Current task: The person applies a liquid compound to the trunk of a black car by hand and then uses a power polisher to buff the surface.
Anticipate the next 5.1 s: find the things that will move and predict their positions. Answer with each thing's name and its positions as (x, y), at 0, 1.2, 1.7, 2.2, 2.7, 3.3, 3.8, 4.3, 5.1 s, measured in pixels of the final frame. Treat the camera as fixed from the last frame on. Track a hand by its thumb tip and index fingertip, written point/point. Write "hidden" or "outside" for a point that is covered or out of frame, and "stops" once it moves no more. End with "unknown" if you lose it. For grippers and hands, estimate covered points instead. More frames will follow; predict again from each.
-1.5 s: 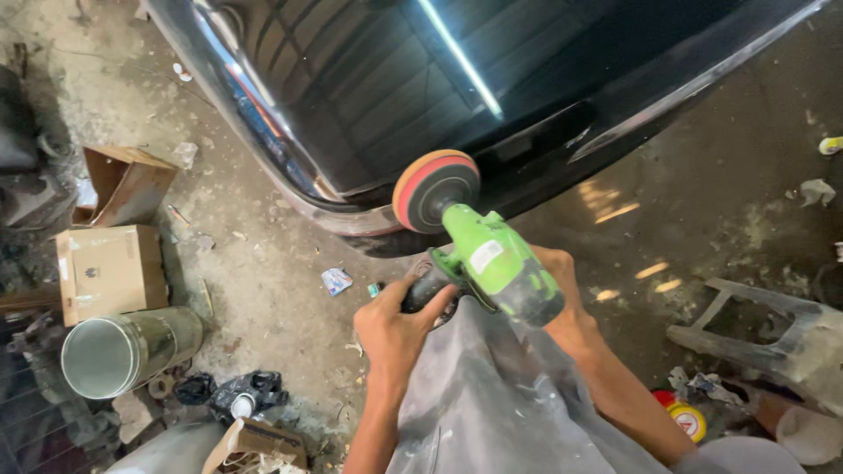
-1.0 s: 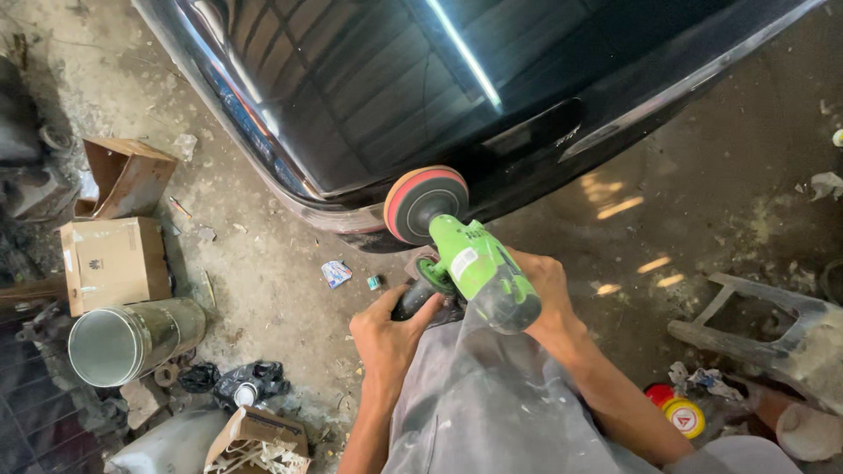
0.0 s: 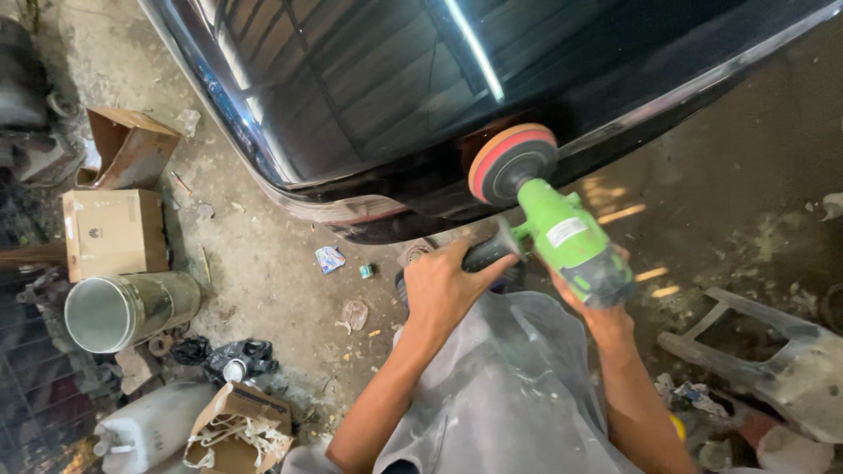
green power polisher with orange pad: (551, 220) (536, 252) (511, 262) (470, 272) (457, 277) (440, 274) (426, 282) (435, 275) (463, 278)
left hand: (508, 261)/(472, 250) (505, 286)/(465, 279) (483, 296)/(446, 295) (440, 310)/(403, 310) (432, 317)/(397, 320) (415, 316)/(388, 308) (403, 325)/(374, 319) (410, 318)/(380, 314) (434, 316)/(401, 318)
right hand: (541, 255)/(552, 233) (517, 265)/(528, 258) (498, 274)/(509, 266) (472, 298)/(481, 290) (472, 301)/(483, 301) (458, 303)/(468, 293) (444, 313)/(451, 301) (454, 307)/(460, 291) (474, 315)/(480, 295)

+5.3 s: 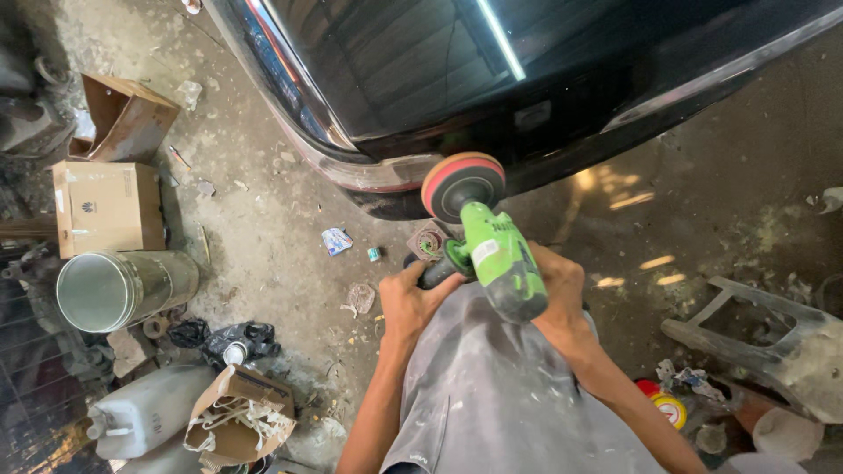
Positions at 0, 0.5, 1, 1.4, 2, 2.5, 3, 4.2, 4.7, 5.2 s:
green power polisher with orange pad: (483, 236) (488, 238) (563, 260) (587, 271) (579, 256) (554, 219) (470, 223) (610, 175) (595, 175) (561, 197)
left hand: (463, 276)/(434, 273) (465, 279)/(435, 278) (464, 223)/(450, 211) (460, 142)/(458, 139) (468, 180)/(452, 160) (470, 266)/(463, 252) (418, 277)/(411, 263) (527, 238)/(516, 226) (519, 242)/(507, 234) (548, 246)/(500, 233)
right hand: (508, 267)/(517, 260) (510, 266)/(522, 264) (548, 286)/(564, 267) (568, 297)/(588, 266) (560, 285)/(581, 258) (535, 256)/(555, 231) (490, 263)/(497, 233) (605, 217)/(616, 190) (604, 217)/(617, 203) (584, 232)/(589, 216)

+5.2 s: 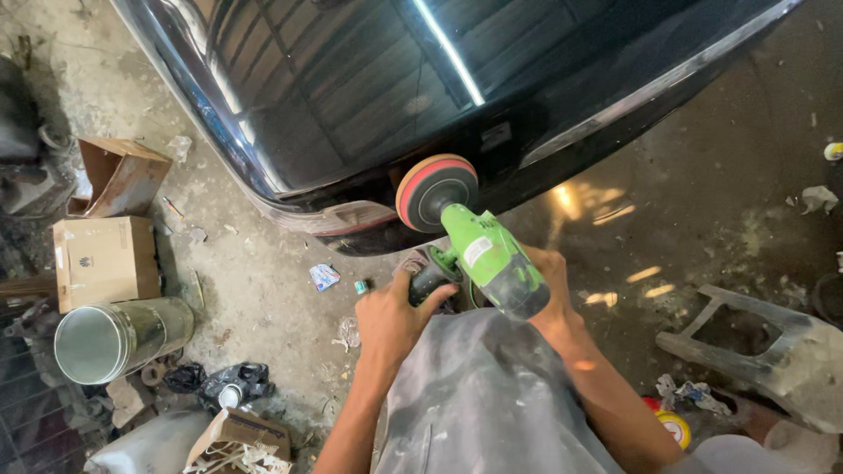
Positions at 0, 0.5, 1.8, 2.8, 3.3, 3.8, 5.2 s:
green power polisher with orange pad: (472, 237) (536, 223) (489, 267) (500, 271) (510, 267) (529, 259) (539, 253)
left hand: (457, 287)/(415, 275) (502, 268)/(462, 253) (464, 307)/(433, 309) (475, 309)/(443, 311) (488, 306)/(457, 306) (510, 301)/(478, 303) (520, 298)/(485, 300)
right hand: (498, 270)/(502, 254) (530, 243)/(542, 222) (491, 287)/(495, 273) (492, 283)/(494, 270) (504, 277)/(507, 260) (519, 272)/(524, 252) (518, 267)/(522, 242)

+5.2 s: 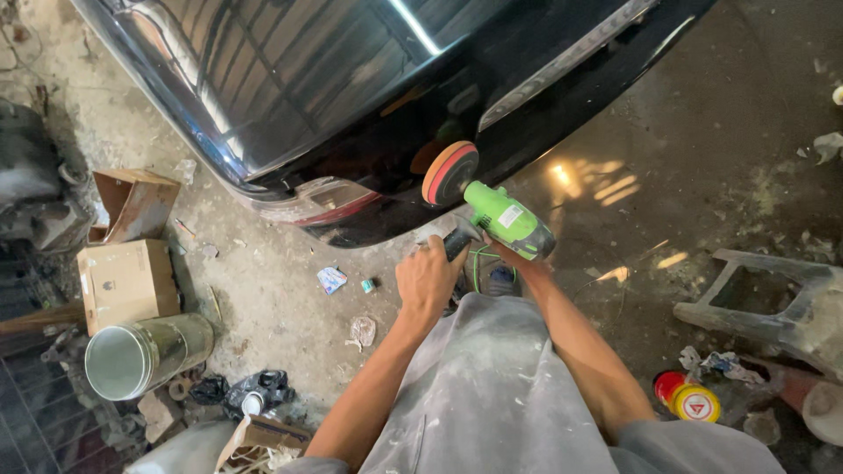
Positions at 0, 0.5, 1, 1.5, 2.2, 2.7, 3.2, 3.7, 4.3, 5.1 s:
green power polisher with orange pad: (491, 207) (485, 207) (446, 214) (427, 219) (432, 190) (367, 205) (399, 188) (436, 166) (488, 136) (403, 208)
left hand: (469, 248)/(437, 253) (462, 250)/(429, 256) (429, 258)/(394, 261) (407, 260)/(375, 265) (407, 242)/(376, 253) (356, 258)/(335, 267) (383, 240)/(355, 253) (413, 215)/(374, 237) (458, 186)/(418, 202) (378, 253)/(348, 266)
right hand: (478, 227)/(480, 201) (476, 229)/(478, 207) (453, 236)/(453, 219) (437, 248)/(439, 236) (441, 235)/(448, 221) (385, 241)/(393, 219) (418, 225)/(430, 215) (455, 211)/(461, 193) (498, 183)/(507, 154) (424, 247)/(427, 223)

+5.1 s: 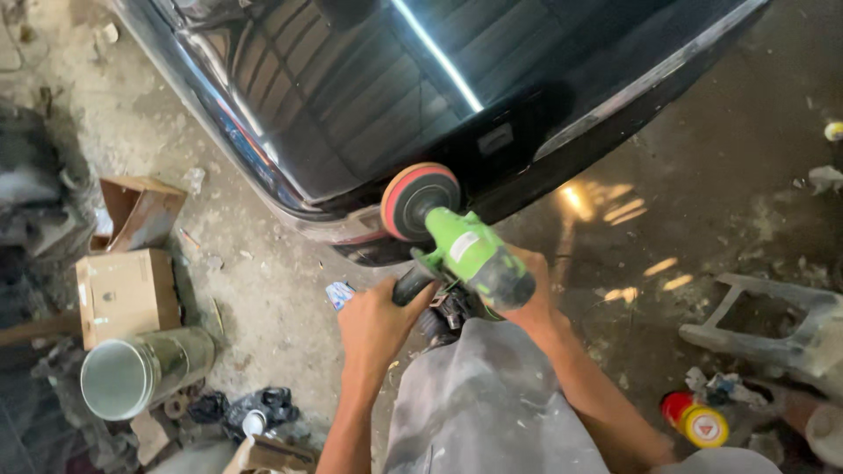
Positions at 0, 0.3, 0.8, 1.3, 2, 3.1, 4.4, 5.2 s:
green power polisher with orange pad: (456, 238) (432, 236) (540, 183) (461, 243) (473, 245) (491, 252) (387, 235) (394, 206)
left hand: (434, 284)/(400, 296) (414, 286)/(381, 299) (505, 232)/(462, 237) (434, 284)/(397, 286) (446, 285)/(409, 290) (467, 289)/(435, 291) (369, 285)/(336, 298) (356, 262)/(330, 255)
right hand: (475, 276)/(478, 252) (468, 282)/(469, 250) (534, 221)/(542, 209) (481, 276)/(490, 259) (488, 278)/(493, 262) (495, 272)/(500, 256) (423, 278)/(428, 251) (415, 256)/(426, 226)

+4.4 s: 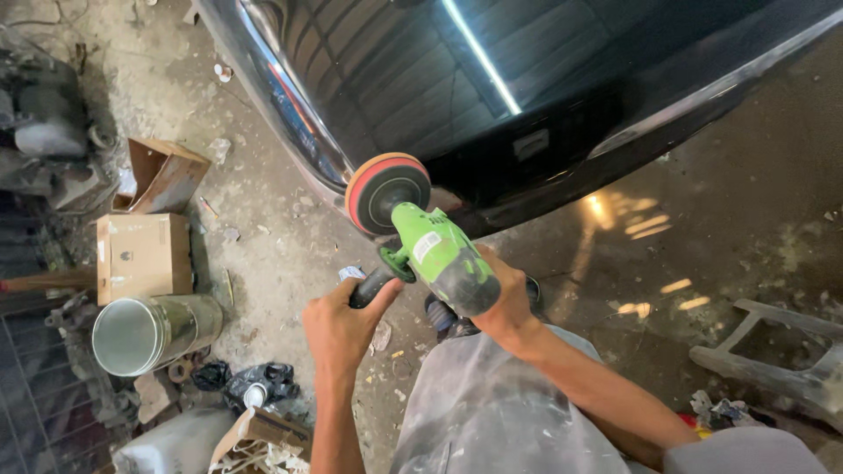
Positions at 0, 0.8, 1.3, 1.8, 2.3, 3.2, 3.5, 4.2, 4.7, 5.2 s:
green power polisher with orange pad: (421, 233) (437, 206) (452, 182) (637, 113) (412, 184) (615, 84) (479, 130) (573, 120) (571, 178) (454, 228)
left hand: (400, 282)/(364, 291) (393, 259)/(365, 248) (410, 238)/(385, 241) (578, 164)/(529, 178) (375, 242)/(359, 246) (551, 131)/(504, 166) (429, 189)/(406, 209) (517, 175)/(484, 188) (517, 223)/(480, 215) (426, 278)/(395, 265)
right hand: (453, 280)/(462, 254) (454, 259)/(468, 230) (481, 239)/(492, 209) (628, 168)/(648, 156) (436, 235)/(458, 208) (605, 134)/(632, 128) (489, 187)/(543, 198) (577, 172)/(595, 153) (569, 226)/(578, 204) (489, 261)/(497, 240)

